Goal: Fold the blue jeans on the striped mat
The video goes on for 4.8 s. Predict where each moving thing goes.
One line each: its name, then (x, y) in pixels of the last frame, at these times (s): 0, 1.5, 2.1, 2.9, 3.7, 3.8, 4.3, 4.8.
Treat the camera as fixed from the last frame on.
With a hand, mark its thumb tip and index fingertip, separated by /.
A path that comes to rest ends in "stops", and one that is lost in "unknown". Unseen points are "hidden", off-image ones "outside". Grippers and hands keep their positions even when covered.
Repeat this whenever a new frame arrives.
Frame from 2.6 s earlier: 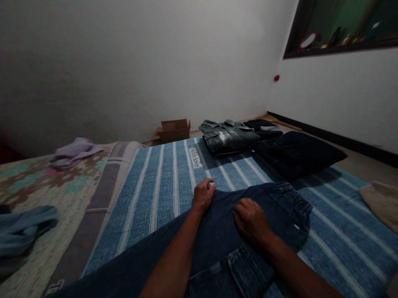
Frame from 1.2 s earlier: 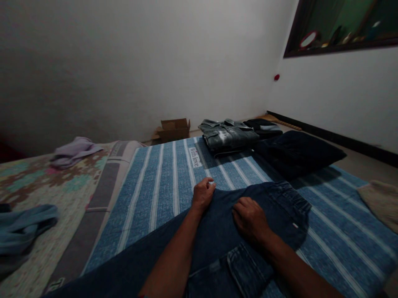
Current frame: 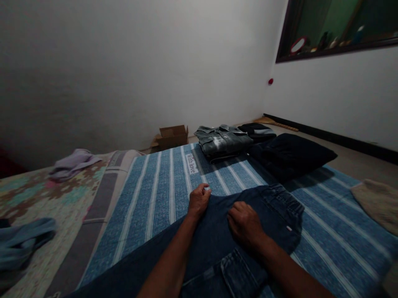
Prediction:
left hand: (210, 190)/(210, 187) (215, 163)/(218, 159) (219, 145)/(218, 141) (215, 144)/(213, 140) stops
right hand: (231, 215)/(231, 219) (222, 211)/(222, 214) stops

